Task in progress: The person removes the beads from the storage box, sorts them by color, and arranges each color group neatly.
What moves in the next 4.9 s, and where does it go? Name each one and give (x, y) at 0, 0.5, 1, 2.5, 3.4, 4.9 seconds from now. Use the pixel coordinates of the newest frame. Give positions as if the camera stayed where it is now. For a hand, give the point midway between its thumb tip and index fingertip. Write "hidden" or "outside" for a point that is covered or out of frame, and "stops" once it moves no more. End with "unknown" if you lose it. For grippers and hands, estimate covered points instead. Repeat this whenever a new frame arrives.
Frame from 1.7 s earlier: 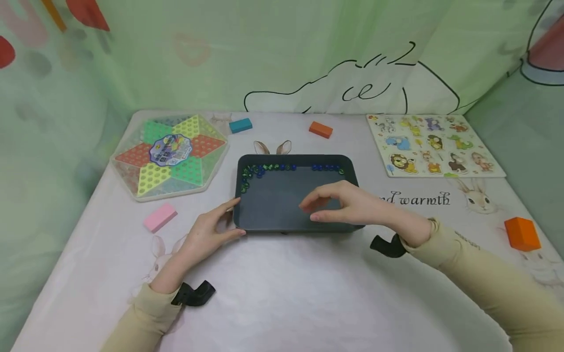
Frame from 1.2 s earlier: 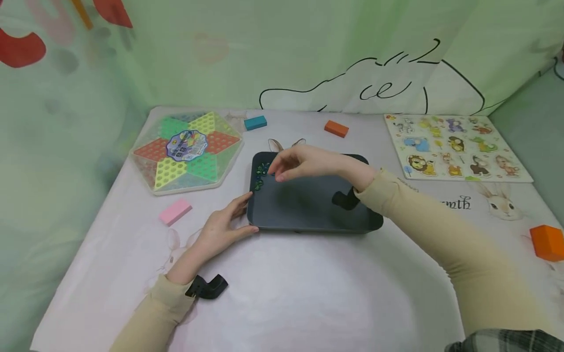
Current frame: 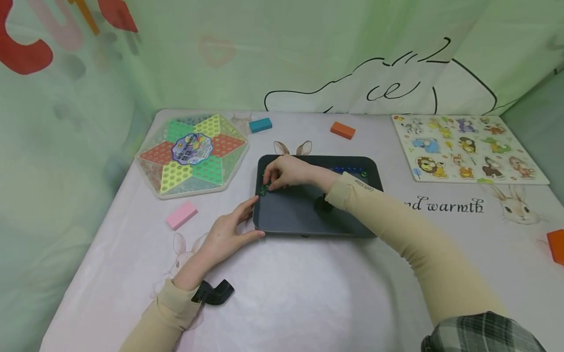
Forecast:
green glass bead: (266, 187) (272, 177) (271, 208) (267, 262) stops
right hand: (280, 186) (286, 175) (286, 209) (280, 263) (275, 236) (276, 181)

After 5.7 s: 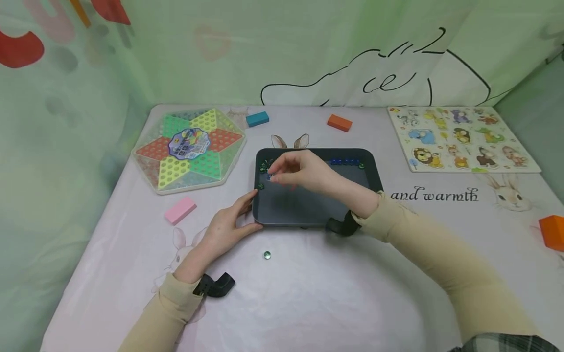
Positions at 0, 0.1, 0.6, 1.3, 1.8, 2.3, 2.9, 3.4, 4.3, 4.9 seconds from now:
blue glass bead: (269, 178) (269, 191) (264, 255) (267, 274) stops
green glass bead: (261, 186) (261, 186) (261, 186) (261, 186) (261, 186) (261, 186) (261, 186) (263, 183) (268, 182) (271, 234)
right hand: (284, 179) (284, 191) (278, 256) (281, 277) (282, 273) (276, 182) (275, 176) (274, 182) (279, 182) (285, 236)

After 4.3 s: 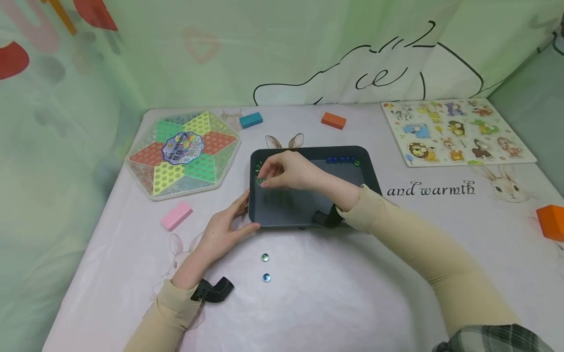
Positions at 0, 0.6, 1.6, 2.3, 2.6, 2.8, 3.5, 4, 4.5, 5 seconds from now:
green glass bead: (263, 183) (267, 236) (272, 256) stops
blue glass bead: (270, 171) (270, 171) (270, 171) (270, 171) (270, 171) (270, 171) (270, 172) (270, 170) (277, 225) (278, 268)
right hand: (274, 183) (282, 237) (284, 258) (274, 192) (280, 163) (282, 164) (283, 170) (284, 171) (290, 226) (291, 270)

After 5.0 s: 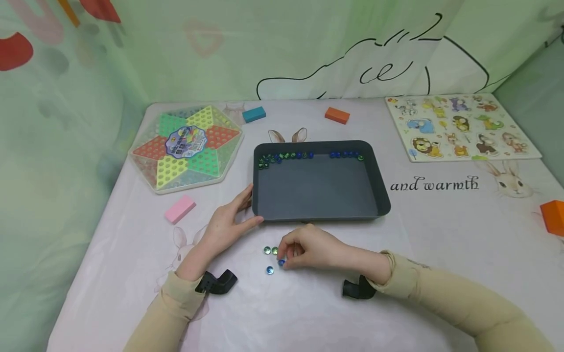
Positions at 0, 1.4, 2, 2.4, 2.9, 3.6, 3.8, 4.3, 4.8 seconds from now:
green glass bead: (265, 165) (265, 165) (265, 165) (265, 165) (266, 167) (266, 164) (265, 169) (275, 217) (282, 249)
right hand: (294, 264) (283, 230) (278, 160) (279, 165) (280, 168) (282, 163) (280, 169) (289, 217) (295, 252)

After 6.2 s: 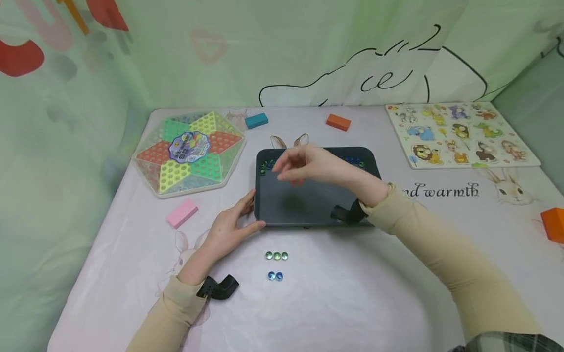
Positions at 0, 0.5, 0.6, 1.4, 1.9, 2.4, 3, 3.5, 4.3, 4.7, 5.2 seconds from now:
green glass bead: (263, 171) (263, 171) (263, 171) (266, 170) (288, 173) (298, 224) (295, 255) stops
right hand: (290, 177) (279, 168) (280, 169) (279, 170) (301, 174) (312, 226) (308, 257) (306, 258) (295, 196) (291, 157) (294, 162)

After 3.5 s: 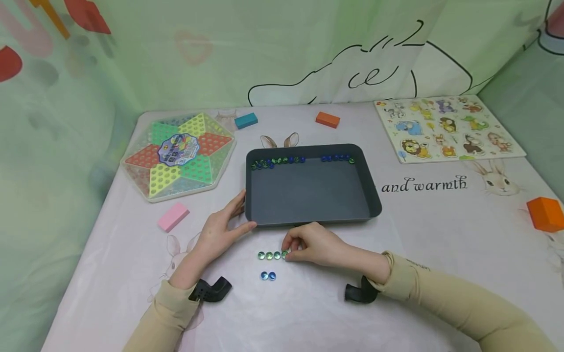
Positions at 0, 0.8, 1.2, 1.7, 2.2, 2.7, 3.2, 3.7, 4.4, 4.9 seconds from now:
blue glass bead: (271, 165) (271, 165) (271, 165) (271, 165) (273, 165) (274, 161) (275, 161) (280, 194) (280, 265) (279, 273)
right hand: (297, 256) (283, 195) (279, 157) (284, 161) (284, 164) (286, 161) (289, 162) (296, 195) (295, 265) (294, 274)

